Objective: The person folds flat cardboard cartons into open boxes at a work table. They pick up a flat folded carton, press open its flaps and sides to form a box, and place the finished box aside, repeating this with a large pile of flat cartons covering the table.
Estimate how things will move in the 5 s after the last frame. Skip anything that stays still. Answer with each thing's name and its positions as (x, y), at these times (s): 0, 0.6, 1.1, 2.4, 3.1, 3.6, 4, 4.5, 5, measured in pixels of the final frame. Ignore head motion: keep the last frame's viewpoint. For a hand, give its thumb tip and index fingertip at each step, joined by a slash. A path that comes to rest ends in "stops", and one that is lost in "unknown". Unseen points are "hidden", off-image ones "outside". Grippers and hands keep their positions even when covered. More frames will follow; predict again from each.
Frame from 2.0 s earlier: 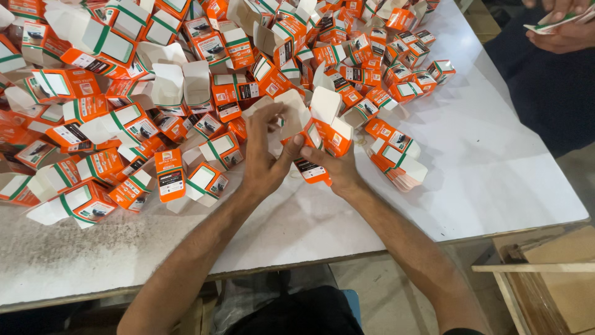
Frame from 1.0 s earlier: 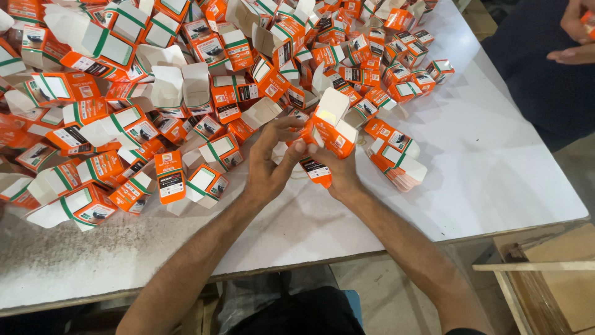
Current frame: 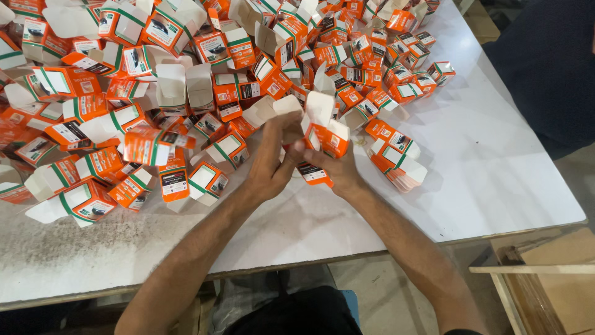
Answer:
orange and white carton: (303, 144) (308, 152) (312, 155) hidden hidden hidden hidden hidden hidden
orange and white carton: hidden hidden hidden (305, 148) (308, 153) (309, 158) (213, 35) hidden hidden
left hand: (300, 143)/(298, 119) (291, 130)/(298, 126) (302, 141)/(301, 140) (297, 138)/(295, 111) (293, 132)/(300, 129) (292, 134)/(298, 134) (247, 109)/(229, 90) (297, 139)/(297, 134) (299, 137)/(298, 116)
right hand: (303, 149)/(302, 126) (308, 149)/(307, 124) (310, 146)/(310, 125) (305, 147)/(301, 126) (311, 146)/(310, 119) (311, 145)/(309, 125) (303, 148)/(307, 118) (318, 141)/(297, 132) (302, 153)/(306, 131)

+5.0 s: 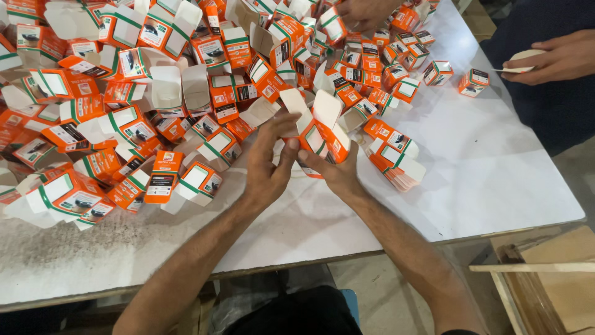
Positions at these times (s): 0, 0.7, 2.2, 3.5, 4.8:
orange and white carton: (306, 138) (307, 157) hidden hidden hidden
orange and white carton: hidden hidden (314, 149) (305, 156) hidden
left hand: (298, 137)/(298, 117) (290, 130)/(302, 129) (296, 144)/(293, 132) (288, 132)/(290, 124) (302, 144)/(301, 117)
right hand: (302, 154)/(306, 131) (309, 148)/(308, 124) (314, 142)/(295, 131) (305, 150)/(304, 126) (305, 150)/(302, 125)

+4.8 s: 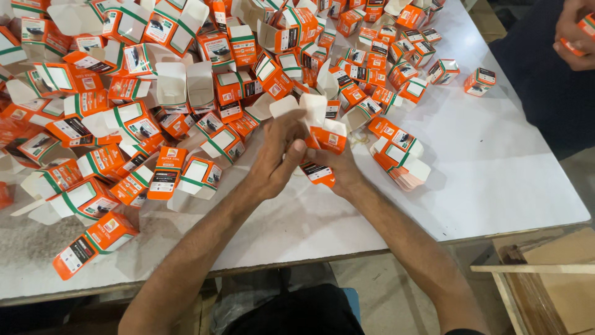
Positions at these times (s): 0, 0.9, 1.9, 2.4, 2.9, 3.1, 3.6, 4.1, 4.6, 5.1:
left hand: (306, 142)/(305, 114) (296, 130)/(295, 129) (301, 143)/(301, 132) (296, 127)/(299, 136) (295, 131)/(295, 122) (291, 130)/(299, 127) (259, 123)/(244, 91) (295, 135)/(289, 121) (291, 125)/(293, 123) (291, 129)/(293, 125)
right hand: (309, 148)/(306, 123) (310, 145)/(311, 120) (314, 142)/(304, 127) (301, 156)/(307, 125) (309, 151)/(316, 118) (311, 144)/(314, 121) (308, 143)/(309, 115) (317, 143)/(299, 131) (293, 162)/(309, 121) (307, 150)/(304, 124)

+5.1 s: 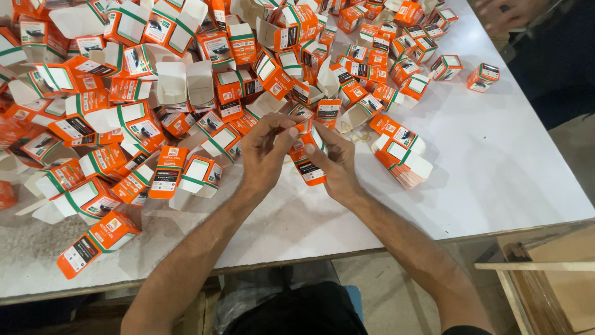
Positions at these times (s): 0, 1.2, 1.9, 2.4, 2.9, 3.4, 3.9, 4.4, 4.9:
thick stack of flat orange cartons: (400, 153) (347, 148) (330, 146) (278, 107) (324, 134) (324, 123) (324, 131) (345, 120) (339, 125)
few flat orange cartons: hidden hidden (347, 151) (397, 136) (401, 151) stops
orange and white carton: hidden hidden hidden hidden hidden hidden (310, 136) (313, 136) (313, 152)
left hand: (292, 127)/(294, 123) (351, 188)/(335, 129) (322, 163)/(313, 129) (293, 137)/(266, 114) (325, 158)/(313, 125) (312, 151)/(314, 130) (303, 144)/(306, 124) (302, 143)/(291, 120) (295, 136)/(293, 116)
right hand: (308, 148)/(306, 122) (347, 160)/(343, 134) (332, 158)/(342, 123) (381, 128)/(382, 119) (319, 179)/(325, 113) (303, 155)/(304, 136) (312, 155)/(305, 127) (320, 152)/(322, 121) (316, 159)/(322, 122)

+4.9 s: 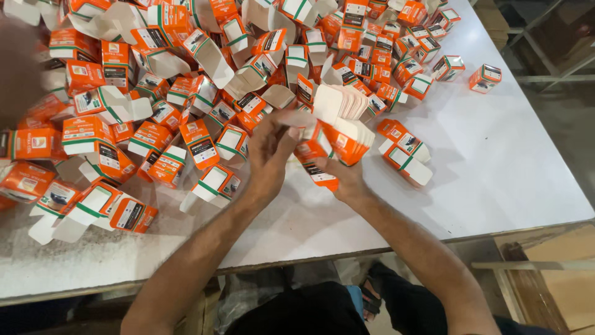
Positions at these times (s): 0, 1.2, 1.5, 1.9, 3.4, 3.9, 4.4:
thick stack of flat orange cartons: (342, 126) (335, 122) (349, 119) (333, 140) (342, 122) (340, 128) (337, 134)
orange and white carton: hidden (329, 155) (319, 143) (309, 149) (322, 163) hidden hidden
left hand: (298, 136)/(297, 116) (309, 148)/(307, 139) (314, 146)/(303, 121) (302, 139)/(290, 105) (303, 138)/(304, 137) (306, 148)/(302, 123) (299, 137)/(289, 120)
right hand: (318, 159)/(324, 122) (328, 148)/(313, 134) (324, 152)/(324, 124) (302, 170)/(316, 133) (325, 160)/(319, 130) (313, 170)/(321, 127) (306, 171)/(327, 116)

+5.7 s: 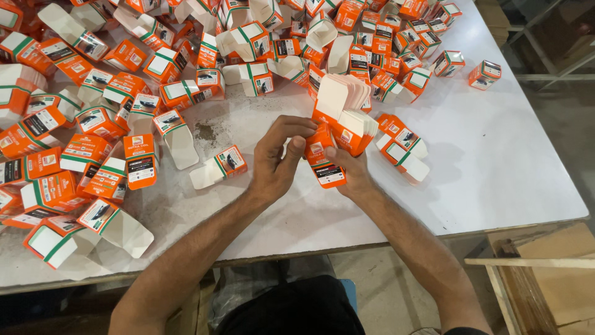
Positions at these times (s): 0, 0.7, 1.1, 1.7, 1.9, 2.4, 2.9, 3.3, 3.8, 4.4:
thick stack of flat orange cartons: (345, 115) (337, 118) (339, 111) (333, 135) (343, 122) (348, 119) (325, 128) (332, 124) (335, 131) (347, 117)
orange and white carton: (323, 156) (202, 47) (155, 65) (155, 65) (155, 65) (155, 65) (155, 65) hidden hidden hidden
orange and white carton: hidden hidden (324, 142) (303, 143) (312, 152) (322, 153) (241, 111) (163, 71) stops
orange and white carton: hidden hidden hidden hidden hidden hidden hidden (308, 144) (304, 142) (322, 151)
left hand: (301, 137)/(310, 134) (269, 114)/(255, 91) (301, 132)/(295, 119) (294, 131)/(285, 105) (294, 123)/(292, 109) (303, 139)/(309, 135) (308, 138)/(305, 108) (302, 140)/(301, 109) (296, 136)/(282, 104) (310, 139)/(308, 140)
right hand: (330, 149)/(323, 125) (316, 150)/(314, 120) (332, 143)/(312, 124) (299, 170)/(324, 118) (315, 161)/(321, 120) (323, 148)/(324, 120) (313, 151)/(304, 129) (319, 148)/(310, 124) (301, 163)/(314, 125) (321, 145)/(322, 120)

